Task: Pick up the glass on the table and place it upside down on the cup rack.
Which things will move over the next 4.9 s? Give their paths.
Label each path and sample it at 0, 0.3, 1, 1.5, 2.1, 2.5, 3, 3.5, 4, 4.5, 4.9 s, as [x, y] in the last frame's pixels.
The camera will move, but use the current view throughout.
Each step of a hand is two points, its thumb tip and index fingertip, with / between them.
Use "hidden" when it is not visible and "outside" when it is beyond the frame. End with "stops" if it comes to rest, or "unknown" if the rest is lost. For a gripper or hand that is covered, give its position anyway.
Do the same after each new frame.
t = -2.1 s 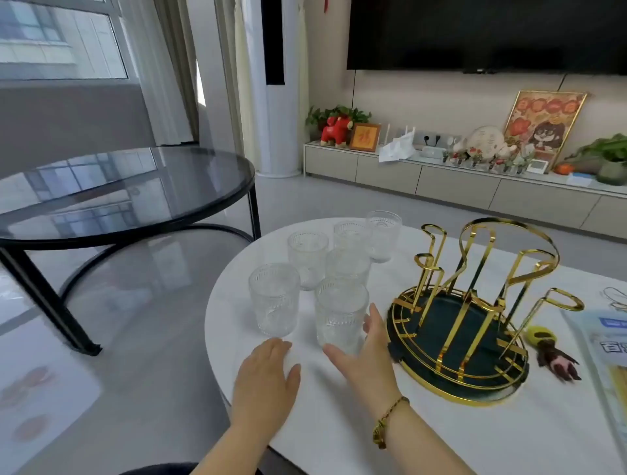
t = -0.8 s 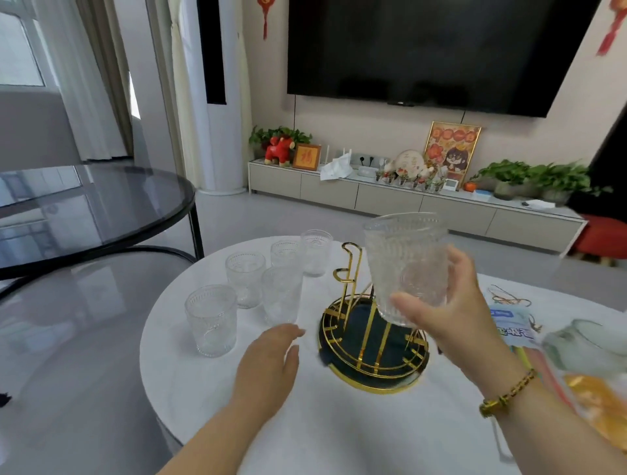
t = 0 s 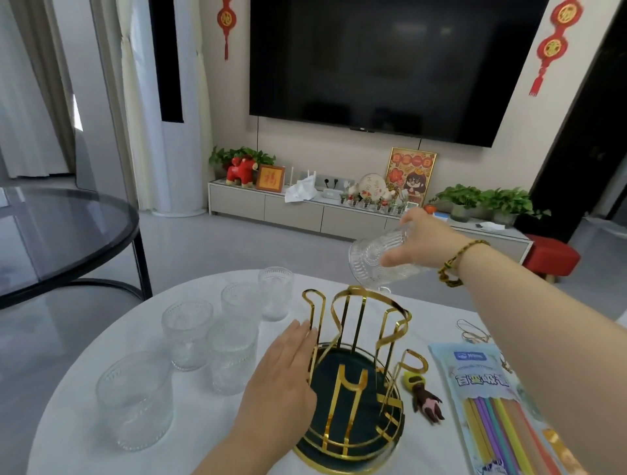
clear ribbed glass: [384, 259] [366, 279] [352, 311] [358, 314] stops
clear ribbed glass: [232, 355] [232, 355] [232, 355] [232, 355] [232, 355] [235, 349] [242, 371] [437, 394] [468, 313] [414, 311] [393, 325]
left hand: [309, 361]/[311, 308] [312, 362]/[318, 318] [305, 412]/[319, 349] [296, 372]/[305, 323] outside outside outside/[166, 453] [250, 403]/[256, 354] [340, 328]/[370, 273] [336, 334]/[369, 276] [335, 338]/[367, 277]
right hand: [375, 261]/[394, 219] [354, 279]/[366, 236] [340, 315]/[339, 273] [374, 256]/[374, 248] [209, 390]/[233, 353] [204, 373]/[265, 341] [216, 405]/[230, 384] [414, 456]/[442, 364] [466, 312]/[495, 280] [403, 313]/[419, 270] [389, 342]/[384, 289]

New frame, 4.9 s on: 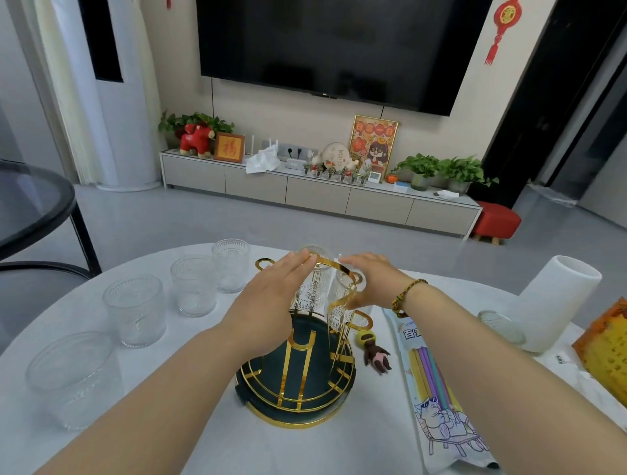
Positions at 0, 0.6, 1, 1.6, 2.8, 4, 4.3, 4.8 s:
clear ribbed glass: [343, 289] [347, 301] [350, 294] stops
clear ribbed glass: [76, 379] [76, 379] [76, 379] [76, 379] [372, 364] [352, 344] stops
left hand: [284, 304]/[314, 243] [299, 307]/[315, 246] [226, 383]/[210, 324] outside/[70, 453] [242, 355]/[240, 301] [253, 343]/[263, 291] [263, 344]/[266, 291] [108, 411]/[86, 369]
right hand: [339, 305]/[336, 255] [343, 307]/[340, 256] [353, 296]/[348, 288] [83, 439]/[133, 360] [359, 419]/[389, 337] [326, 348]/[350, 282] [327, 346]/[351, 283] [180, 365]/[183, 340]

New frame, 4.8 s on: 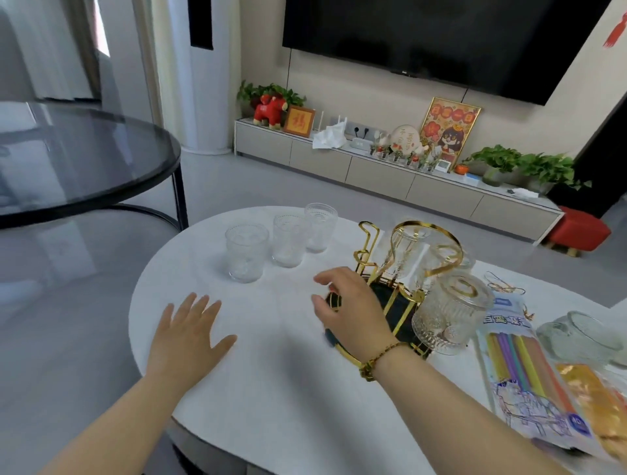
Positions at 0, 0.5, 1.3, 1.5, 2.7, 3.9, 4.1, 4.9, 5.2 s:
clear ribbed glass: [247, 252] [247, 247] [332, 276] [418, 307] [393, 311] [400, 313] stops
clear ribbed glass: [289, 240] [289, 240] [289, 240] [289, 240] [289, 240] [289, 240] [289, 240] [286, 239] [264, 223]
left hand: [235, 323]/[217, 288] [224, 326]/[200, 292] [256, 291]/[260, 269] [327, 267]/[342, 245] [346, 280]/[368, 248] [234, 314]/[221, 288] [241, 322]/[223, 291] [244, 319]/[224, 290] [245, 320]/[228, 293]
right hand: [308, 294]/[308, 276] [221, 268]/[256, 243] [310, 318]/[340, 250] [401, 359]/[431, 287] [385, 325]/[382, 268] [268, 299]/[282, 275] [260, 275]/[295, 258] [265, 253]/[294, 248] [243, 246]/[280, 226]

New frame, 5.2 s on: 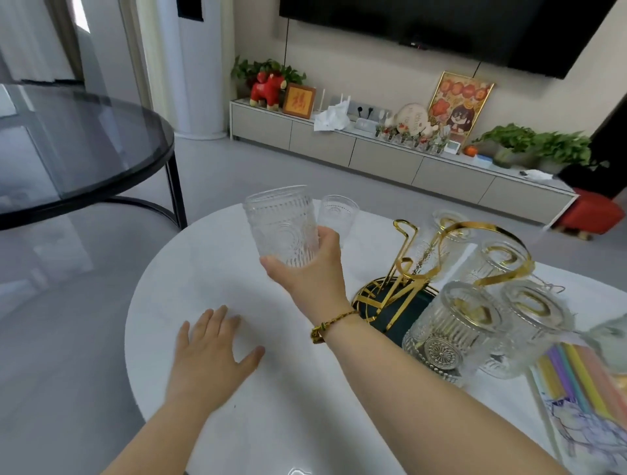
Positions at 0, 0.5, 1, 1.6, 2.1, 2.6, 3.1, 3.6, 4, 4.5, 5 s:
clear ribbed glass: [283, 227] [446, 174] [419, 215] [393, 250] stops
clear ribbed glass: [337, 217] [337, 217] [337, 217] [337, 217] [337, 217] [337, 217] [335, 219] [321, 220] [371, 222] [442, 237] [404, 280]
left hand: [261, 339]/[239, 305] [366, 358]/[366, 317] [373, 358]/[374, 318] [373, 358]/[373, 318] [345, 351]/[345, 313] [264, 333]/[249, 303] [261, 344]/[246, 337] [267, 332]/[250, 308] [310, 360]/[308, 328] [382, 395]/[380, 346] [380, 392]/[381, 344]
right hand: [260, 258]/[303, 231] [437, 179]/[470, 132] [410, 213]/[413, 164] [388, 257]/[383, 210] [382, 218]/[397, 175] [299, 263]/[336, 253] [310, 230]/[354, 227] [295, 237]/[334, 223] [365, 232]/[410, 187] [438, 236]/[436, 161] [392, 286]/[383, 224]

